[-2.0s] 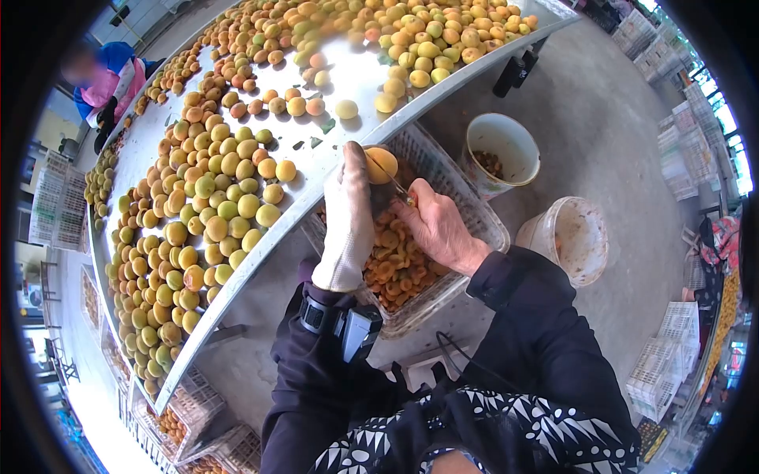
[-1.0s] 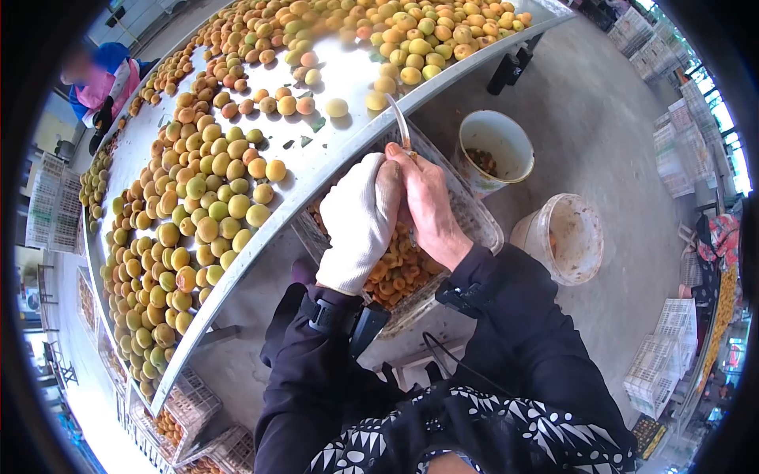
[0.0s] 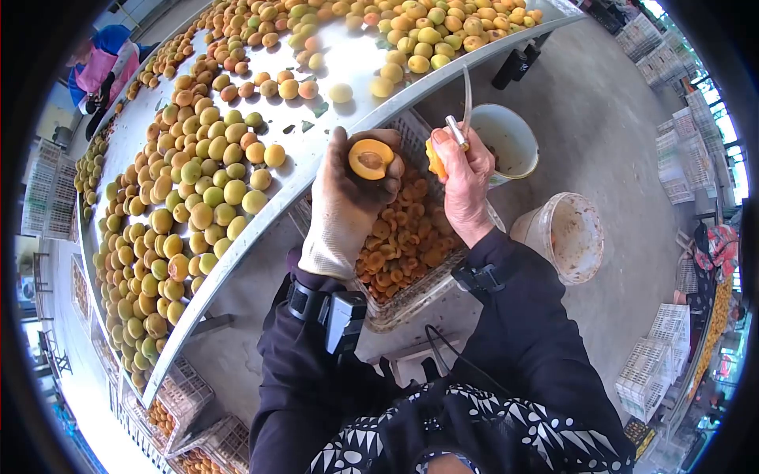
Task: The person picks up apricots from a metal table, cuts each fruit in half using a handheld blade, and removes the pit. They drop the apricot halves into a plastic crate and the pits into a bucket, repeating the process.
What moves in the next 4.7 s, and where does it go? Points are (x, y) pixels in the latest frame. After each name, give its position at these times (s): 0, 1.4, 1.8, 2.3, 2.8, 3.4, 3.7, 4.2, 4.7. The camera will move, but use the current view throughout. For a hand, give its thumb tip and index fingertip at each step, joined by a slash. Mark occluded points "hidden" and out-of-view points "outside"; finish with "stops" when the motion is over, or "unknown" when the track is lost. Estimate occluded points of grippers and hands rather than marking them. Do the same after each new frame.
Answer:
red-handled curved knife: (459, 133) (504, 119) (494, 124) (474, 116) (405, 235) (509, 114) (415, 111) (254, 149) (350, 122)
orange apricot: (370, 159) (400, 172) (411, 179) (393, 169) (389, 189) hidden hidden hidden hidden
yellow-orange apricot: (274, 155) (274, 155) (274, 155) (274, 155) (274, 155) (274, 155) (274, 155) (283, 155) (301, 155)
left hand: (332, 132)/(386, 138) (362, 143)/(404, 159) (380, 141)/(408, 162) (366, 135)/(399, 152) (404, 195)/(387, 165) (397, 184)/(377, 179) (406, 212)/(387, 210) (377, 226)/(368, 225) (261, 195)/(277, 170)
right hand: (438, 131)/(442, 154) (467, 91)/(454, 104) (466, 100)/(453, 116) (426, 126)/(416, 122) (409, 212)/(405, 201) (494, 113)/(496, 113) (389, 117)/(393, 113) (257, 162)/(277, 144) (300, 177)/(292, 134)

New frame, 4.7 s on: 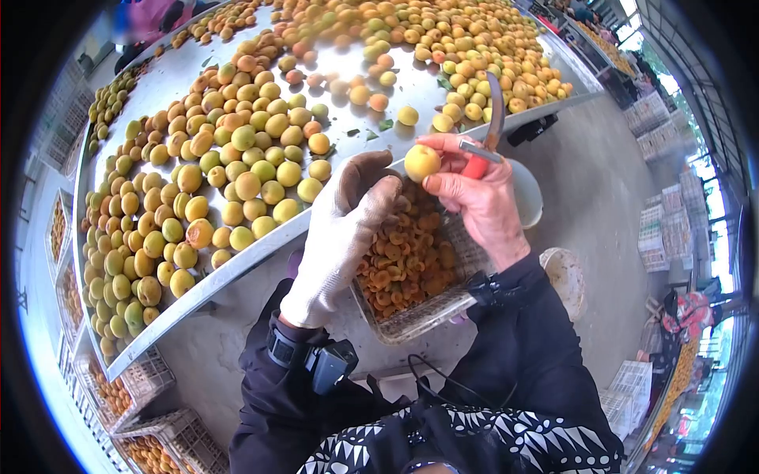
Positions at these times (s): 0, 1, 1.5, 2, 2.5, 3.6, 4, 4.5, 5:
red-handled curved knife: (483, 154) (478, 221) (469, 223) (456, 220) (458, 215) (460, 211) stops
yellow-orange apricot: (421, 162) (451, 175) (450, 176) (446, 178) (447, 179) (450, 177) (448, 177) (455, 181) (456, 183)
left hand: (398, 183)/(392, 167) (463, 195)/(443, 151) (464, 197)/(441, 151) (456, 182)/(439, 154) (446, 169)/(450, 171) (459, 170)/(453, 173) (464, 173)/(452, 177) (469, 169)/(459, 171) (460, 164)/(459, 176)
right hand: (425, 181)/(423, 142) (470, 229)/(472, 217) (459, 231)/(465, 221) (446, 229)/(455, 222) (447, 224)/(459, 218) (450, 218)/(463, 217) (453, 218)/(467, 217) (455, 221)/(470, 221) (458, 221)/(474, 219)

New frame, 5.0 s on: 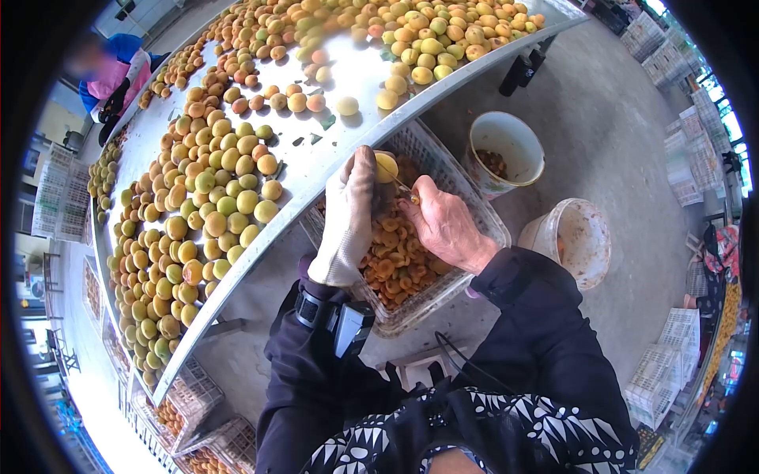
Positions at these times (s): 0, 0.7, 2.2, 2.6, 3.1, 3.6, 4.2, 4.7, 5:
red-handled curved knife: (408, 192) (427, 201) (423, 177) (517, 127) (509, 150) (497, 157) (486, 141) (453, 128) (392, 216)
yellow-orange apricot: (381, 168) (366, 160) (334, 172) (369, 189) (399, 194) (403, 197) (408, 199) (389, 186) hidden
left hand: (366, 150)/(384, 159) (360, 148)/(378, 158) (308, 152)/(343, 156) (336, 153)/(370, 172) (362, 156)/(402, 175) (371, 161)/(400, 177) (382, 159)/(409, 182) (371, 158)/(399, 172) (376, 172)/(391, 170)
right hand: (403, 205)/(421, 199) (412, 203)/(430, 205) (416, 178)/(402, 176) (487, 104)/(454, 110) (465, 115)/(443, 121) (447, 127)/(436, 133) (463, 115)/(453, 129) (414, 136)/(405, 133) (382, 209)/(396, 195)

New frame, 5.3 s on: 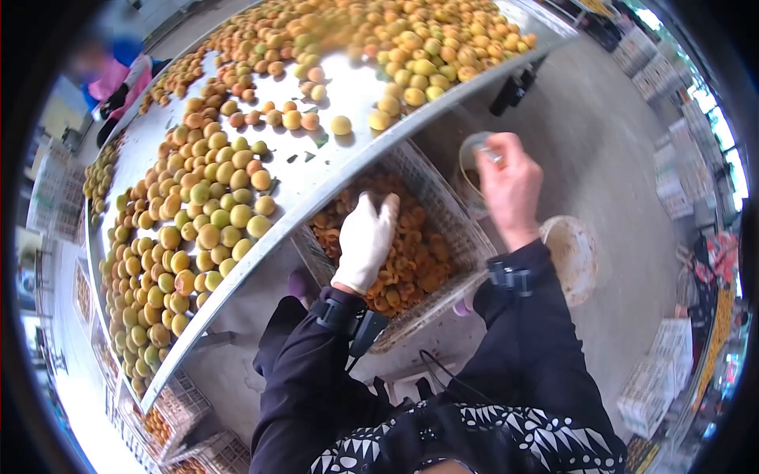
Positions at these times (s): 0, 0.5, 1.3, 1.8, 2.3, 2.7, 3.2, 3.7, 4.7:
red-handled curved knife: (489, 153) (460, 143) (370, 104) (392, 79) (386, 152) (397, 170) (386, 214) (373, 228) (368, 224)
yellow apricot: (379, 120) (379, 120) (375, 120) (368, 104) (358, 193) (329, 185) (331, 182) (329, 184) (338, 185)
left hand: (391, 201)/(376, 201) (403, 213)/(389, 210) (382, 213)/(369, 217) (345, 196)/(339, 184) (356, 217)/(342, 168) (317, 210)/(315, 161) (322, 208)/(310, 163) (331, 211)/(308, 165) (334, 191)/(330, 172)
right hand: (477, 153)/(487, 148) (439, 147)/(440, 147) (374, 119)/(379, 108) (370, 97)/(370, 102) (362, 165)/(363, 182) (382, 182)/(379, 188) (372, 229)/(379, 225) (360, 243)/(373, 232) (355, 238)/(373, 233)

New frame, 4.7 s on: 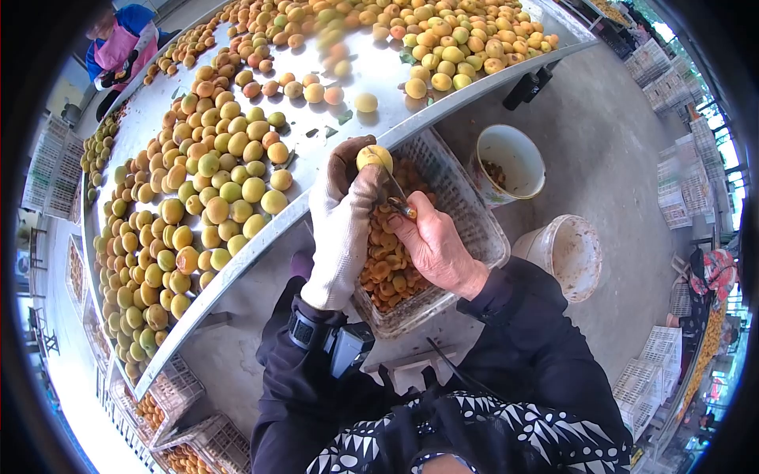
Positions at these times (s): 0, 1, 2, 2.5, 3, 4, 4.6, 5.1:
red-handled curved knife: (403, 206) (404, 200) (415, 200) (415, 200) (414, 199) (414, 195) (418, 197) (437, 208)
yellow apricot: (374, 162) (379, 157) (388, 161) (397, 160) (398, 161) (400, 163) (404, 165) (383, 161)
left hand: (376, 167)/(367, 147) (384, 151)/(384, 144) (405, 160)/(391, 152) (391, 146)/(397, 164) (394, 144)/(391, 147) (380, 138)/(398, 155) (376, 137)/(404, 156) (360, 137)/(391, 152)
right hand: (389, 220)/(406, 216) (394, 213)/(409, 211) (406, 213)/(421, 213) (403, 211)/(418, 213) (405, 210)/(421, 212) (415, 209)/(429, 205) (420, 203)/(432, 205) (427, 207)/(440, 212)

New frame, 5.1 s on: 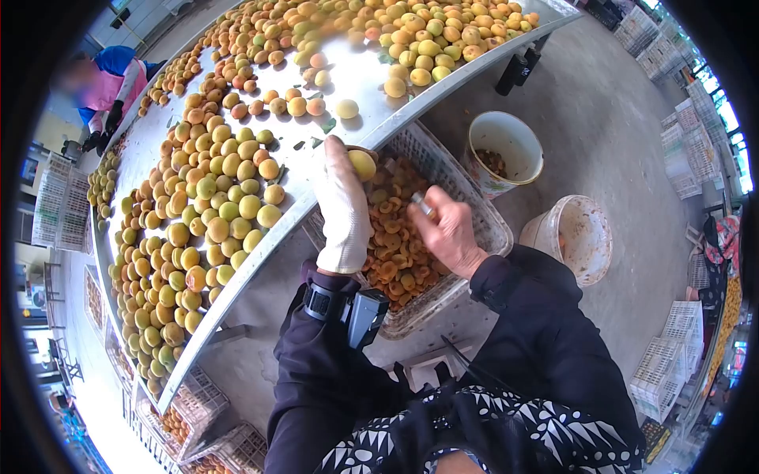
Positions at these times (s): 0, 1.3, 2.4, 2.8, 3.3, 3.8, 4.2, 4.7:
red-handled curved knife: (422, 204) (405, 179) (400, 221) (447, 155) (489, 141) (506, 140) (503, 135) (494, 135)
yellow apricot: (359, 165) hidden hidden (371, 202) (381, 192) (401, 188) (403, 184) (408, 187)
left hand: (333, 145)/(367, 155) (387, 173)/(406, 181) (395, 210)/(401, 233) (344, 178)/(387, 191) (356, 165)/(394, 182) (362, 166)/(405, 176) (367, 168)/(399, 166) (381, 166)/(409, 174)
right hand: (412, 205)/(426, 208) (389, 182)/(415, 186) (391, 221)/(415, 218) (428, 158)/(423, 167) (437, 132)/(432, 138) (458, 111)/(451, 118) (462, 106)/(450, 114) (462, 112)/(449, 122)

